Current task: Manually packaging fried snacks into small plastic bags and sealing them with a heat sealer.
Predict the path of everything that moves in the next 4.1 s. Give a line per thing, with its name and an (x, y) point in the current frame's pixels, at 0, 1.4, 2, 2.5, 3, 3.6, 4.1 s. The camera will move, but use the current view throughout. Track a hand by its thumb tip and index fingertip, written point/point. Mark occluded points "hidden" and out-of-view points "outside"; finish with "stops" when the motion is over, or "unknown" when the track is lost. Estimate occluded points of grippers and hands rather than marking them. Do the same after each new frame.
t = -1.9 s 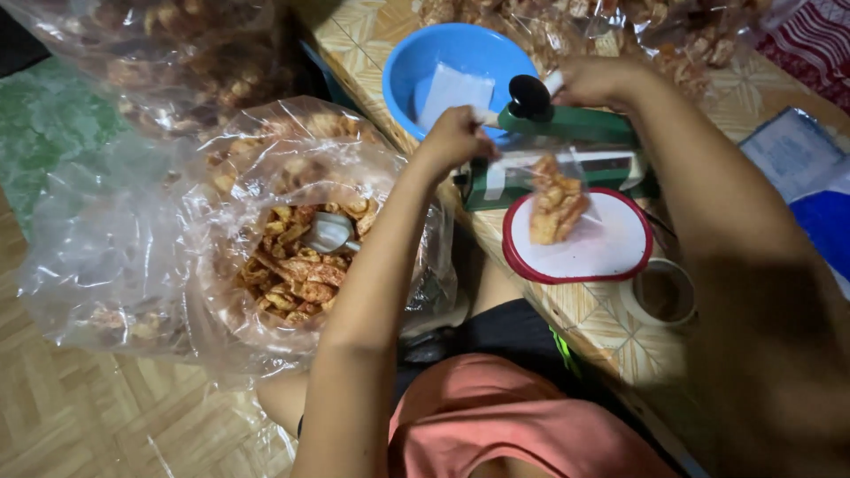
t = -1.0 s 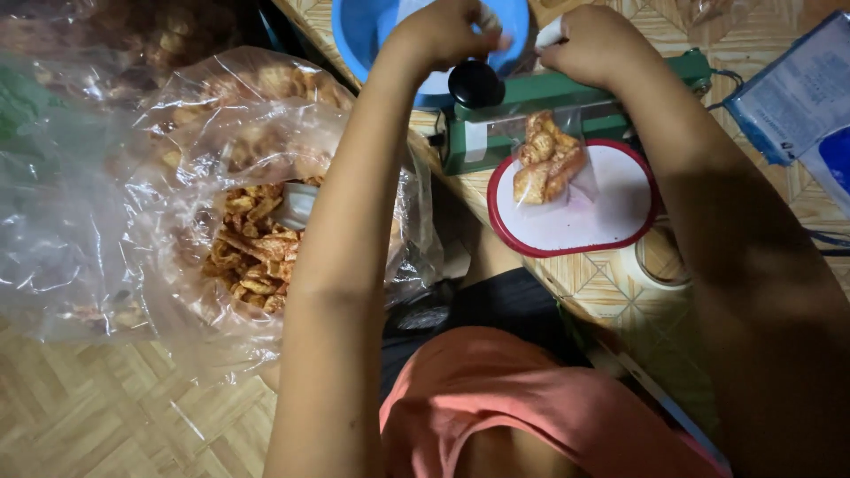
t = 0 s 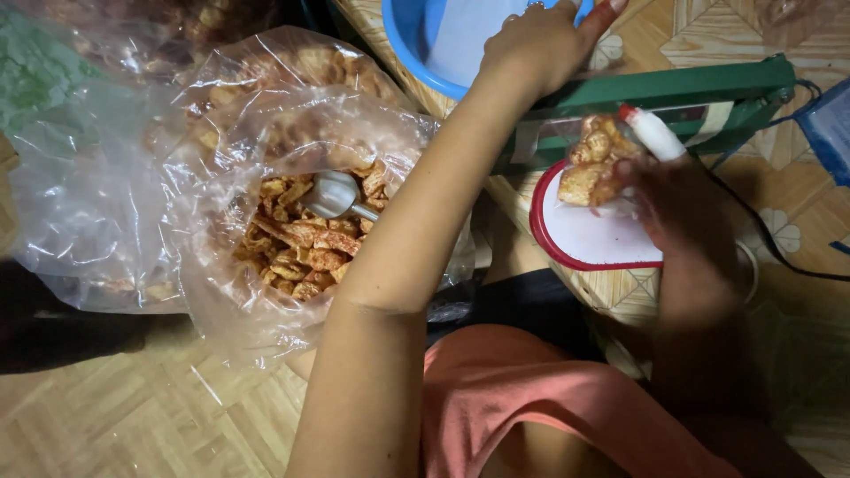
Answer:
small clear snack bag: hidden (481, 42) (423, 64) (198, 232) (179, 317) (165, 338) (166, 341)
metal scoop: (335, 195) (335, 195) (335, 195) (332, 188) (301, 200) (298, 193) (279, 207)
green heat sealer: (637, 113) (577, 95) stops
left hand: (615, 4)/(584, 10) (515, 101)/(483, 108) (393, 74)/(397, 29) (191, 233)/(160, 226) (165, 313)/(152, 306) (152, 335)/(132, 323) (144, 347)/(130, 327)
right hand: (623, 180)/(613, 139) (831, 81)/outside (536, 213)/(535, 180) (381, 206)/(381, 207) (333, 179)/(347, 186) (343, 174)/(339, 167) (303, 180)/(309, 180)

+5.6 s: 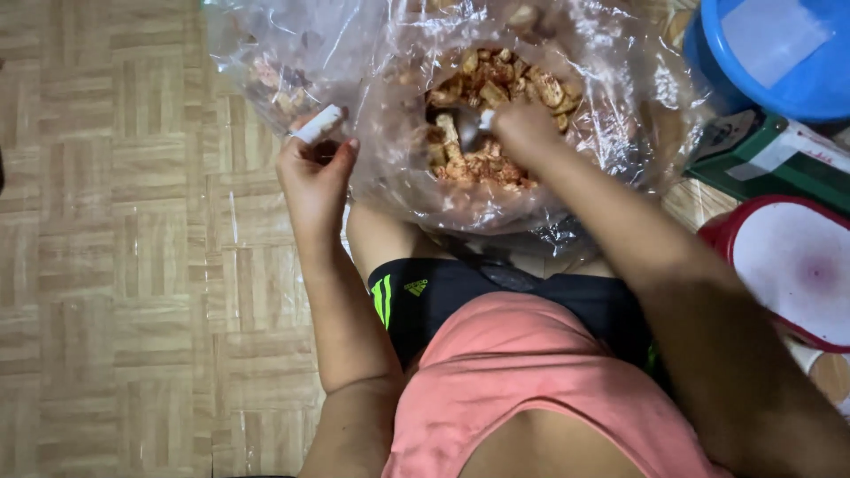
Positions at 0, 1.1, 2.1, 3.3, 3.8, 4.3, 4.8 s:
small clear snack bag: (348, 139) (465, 119) (505, 132) (479, 123) (486, 131) (500, 141) (521, 139)
metal scoop: (461, 125) (545, 98) (555, 113) (557, 110) (553, 118) (549, 127) (545, 137)
left hand: (356, 145)/(341, 109) (447, 107)/(456, 84) (489, 132)/(490, 126) (465, 97)/(458, 97) (480, 104)/(472, 104) (494, 136)/(494, 108) (509, 144)/(502, 118)
right hand: (513, 135)/(515, 133) (603, 162)/(605, 135) (622, 118)/(625, 125) (600, 143)/(606, 139) (487, 146)/(514, 104) (504, 148)/(523, 109) (544, 134)/(572, 93)

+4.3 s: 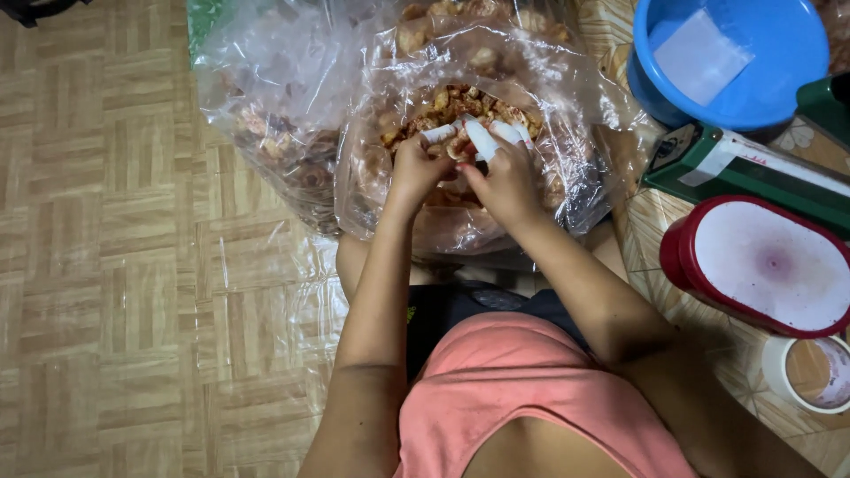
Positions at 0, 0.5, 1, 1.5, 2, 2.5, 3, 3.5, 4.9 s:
small clear snack bag: (458, 165) (475, 160) (492, 145) (649, 168) (799, 216) outside outside outside (771, 249)
green heat sealer: (757, 162) (757, 162) (757, 162) (757, 162) (757, 162) (757, 162) (757, 162) (757, 162) (805, 199)
left hand: (451, 160)/(449, 136) (465, 166)/(457, 144) (481, 126)/(486, 100) (620, 208)/(638, 108) (780, 274)/(811, 172) outside outside outside (777, 143)/(789, 134)
right hand: (464, 171)/(474, 134) (493, 154)/(513, 117) (517, 128)/(523, 108) (703, 134)/(751, 24) outside outside outside outside outside

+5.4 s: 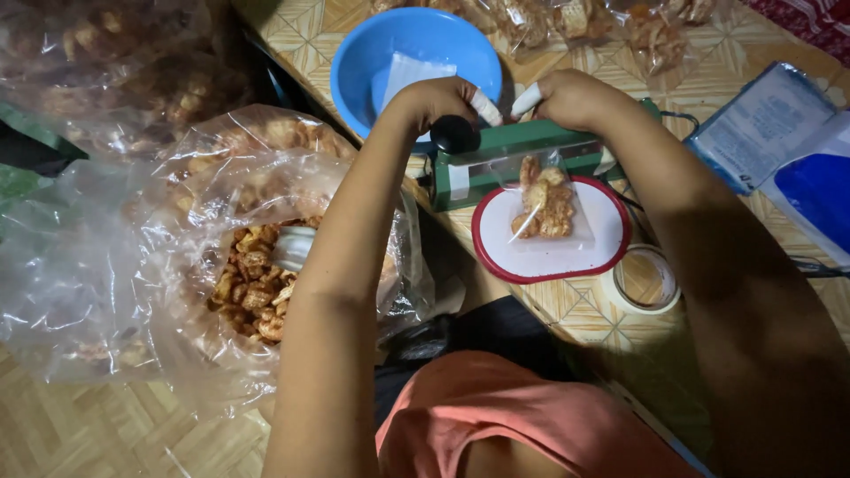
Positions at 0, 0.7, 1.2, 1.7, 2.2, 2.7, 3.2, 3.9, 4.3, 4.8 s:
small clear snack bag: (545, 199) (542, 190) (548, 189) (546, 191) (544, 200) (548, 274) hidden hidden hidden hidden
small clear snack bag: hidden hidden hidden hidden hidden hidden (415, 99) (377, 135) (168, 237) (150, 356)
metal scoop: (296, 248) (296, 248) (296, 248) (296, 248) (296, 248) (296, 248) (296, 248) (296, 248) (279, 255) (277, 223)
green heat sealer: (545, 153) (547, 147) (558, 143) (565, 144) (548, 146) (533, 136) stops
left hand: (471, 127)/(492, 122) (509, 63)/(483, 91) (510, 65)/(486, 66) (505, 62)/(487, 61) (506, 50)/(489, 56) (481, 37)/(458, 67) (450, 128)/(417, 152) (350, 138)/(330, 91) (155, 250)/(111, 229) (143, 353)/(122, 355)
right hand: (545, 118)/(524, 109) (535, 100)/(541, 88) (585, 184)/(588, 149) (555, 195)/(552, 156) (550, 222)/(546, 173) (566, 294)/(539, 242) outside (495, 209)/(487, 172) (334, 264)/(335, 255) (314, 216)/(317, 215)

